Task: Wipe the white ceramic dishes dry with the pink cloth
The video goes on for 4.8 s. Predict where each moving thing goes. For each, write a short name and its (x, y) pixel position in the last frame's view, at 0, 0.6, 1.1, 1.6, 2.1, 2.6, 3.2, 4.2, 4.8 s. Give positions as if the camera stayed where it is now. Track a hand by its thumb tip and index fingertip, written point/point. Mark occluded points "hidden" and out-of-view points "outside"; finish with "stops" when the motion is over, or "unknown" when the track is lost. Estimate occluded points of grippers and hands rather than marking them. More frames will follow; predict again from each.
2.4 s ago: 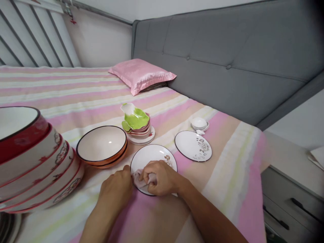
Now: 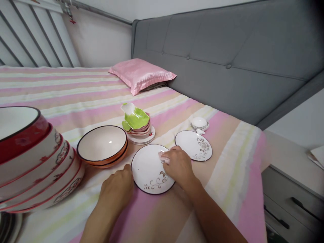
pink cloth: (164, 158) (163, 178) (145, 181) (142, 168) (150, 154) (161, 156) (159, 183) (158, 156) (159, 150)
right hand: (167, 162)/(162, 157) (164, 183)/(161, 184) (150, 185)/(139, 184) (149, 171)/(137, 167) (155, 159)/(145, 152) (165, 161)/(160, 154) (158, 182)/(156, 178) (162, 160)/(156, 154) (158, 155)/(159, 151)

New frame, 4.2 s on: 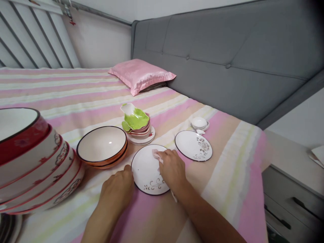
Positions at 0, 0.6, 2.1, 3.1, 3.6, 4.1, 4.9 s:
pink cloth: (158, 156) (159, 151) (152, 201) (160, 154) (166, 163) (167, 200) (146, 173)
right hand: (162, 160)/(157, 154) (158, 155)/(159, 151) (154, 212)/(140, 207) (160, 161)/(158, 148) (167, 168)/(166, 162) (153, 193)/(154, 187) (141, 193)/(137, 164)

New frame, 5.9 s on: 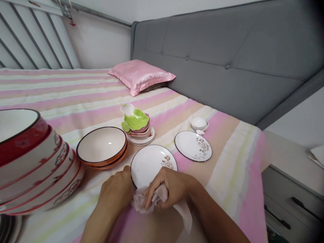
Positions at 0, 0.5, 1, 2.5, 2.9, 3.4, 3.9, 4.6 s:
white floral plate with dark rim: (154, 169) (154, 168) (156, 163) (162, 173) (163, 167) (166, 162) (164, 159) (151, 172)
pink cloth: (154, 198) (173, 156) (177, 148) (156, 165) (173, 163) (177, 159) (177, 154) (159, 166)
left hand: (126, 178)/(128, 177) (140, 167)/(133, 174) (150, 165)/(144, 157) unknown
right hand: (160, 208)/(145, 206) (171, 148)/(169, 142) (181, 141)/(181, 134) (148, 183)/(144, 170) (167, 162)/(163, 153) (184, 144)/(176, 142) (185, 138)/(176, 140) (154, 180)/(154, 157)

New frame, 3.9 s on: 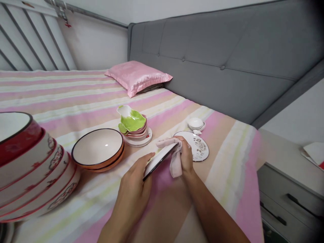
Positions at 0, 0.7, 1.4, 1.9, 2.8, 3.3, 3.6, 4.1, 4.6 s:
white floral plate with dark rim: (160, 160) (147, 174) (147, 167) (145, 169) (139, 169) (138, 174) (141, 173) (145, 168) (142, 168)
pink cloth: (174, 155) (155, 167) (161, 166) (161, 169) (157, 162) (154, 177) (157, 176) (162, 164) (160, 160)
left hand: (148, 173)/(155, 154) (143, 183)/(151, 170) (137, 176)/(146, 157) (135, 172)/(141, 157) (130, 167)/(131, 159) (135, 175)/(140, 155) (135, 178)/(147, 157) (135, 174)/(144, 155) (135, 164)/(139, 154)
right hand: (181, 138)/(172, 141) (150, 181)/(149, 159) (154, 161)/(155, 151) (153, 167)/(152, 155) (154, 160)/(155, 150) (150, 177)/(144, 167) (149, 179)/(144, 167) (155, 168)/(153, 157) (154, 162)/(156, 151)

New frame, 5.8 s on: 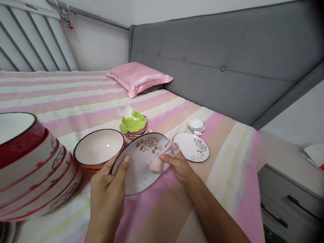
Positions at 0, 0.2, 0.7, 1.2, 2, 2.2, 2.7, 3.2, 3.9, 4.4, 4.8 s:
white floral plate with dark rim: (141, 163) (138, 160) (143, 154) (145, 162) (146, 161) (145, 160) (142, 160) stops
left hand: (131, 155)/(126, 153) (126, 154)/(121, 153) (128, 154)/(124, 147) (142, 163)/(138, 148) (136, 163)/(141, 151) (133, 161)/(137, 150) (126, 159)/(131, 151) stops
right hand: (161, 156)/(162, 147) (159, 156)/(158, 148) (162, 152)/(163, 146) (162, 164)/(163, 150) (160, 159)/(160, 148) (158, 157)/(160, 147) (156, 159)/(158, 150) stops

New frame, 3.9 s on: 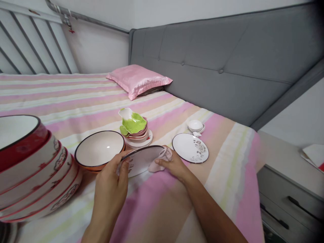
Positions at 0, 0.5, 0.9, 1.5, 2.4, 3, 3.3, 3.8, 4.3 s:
white floral plate with dark rim: (142, 161) (142, 160) (142, 161) (142, 161) (142, 161) (152, 165) (149, 169) stops
pink cloth: (161, 159) (161, 159) (161, 159) (161, 159) (161, 159) (175, 154) (169, 162) (167, 154) (169, 155)
left hand: (127, 159)/(130, 153) (127, 159)/(131, 153) (127, 159)/(131, 153) (127, 159)/(131, 152) (127, 160)/(131, 152) (142, 163)/(140, 155) (142, 162)/(144, 154) (137, 159)/(137, 152) (136, 159)/(135, 154)
right hand: (156, 160)/(158, 153) (156, 161)/(159, 154) (156, 161)/(158, 153) (156, 161)/(159, 153) (156, 161)/(158, 154) (168, 152)/(171, 144) (162, 162)/(163, 149) (162, 153)/(163, 146) (170, 149)/(168, 147)

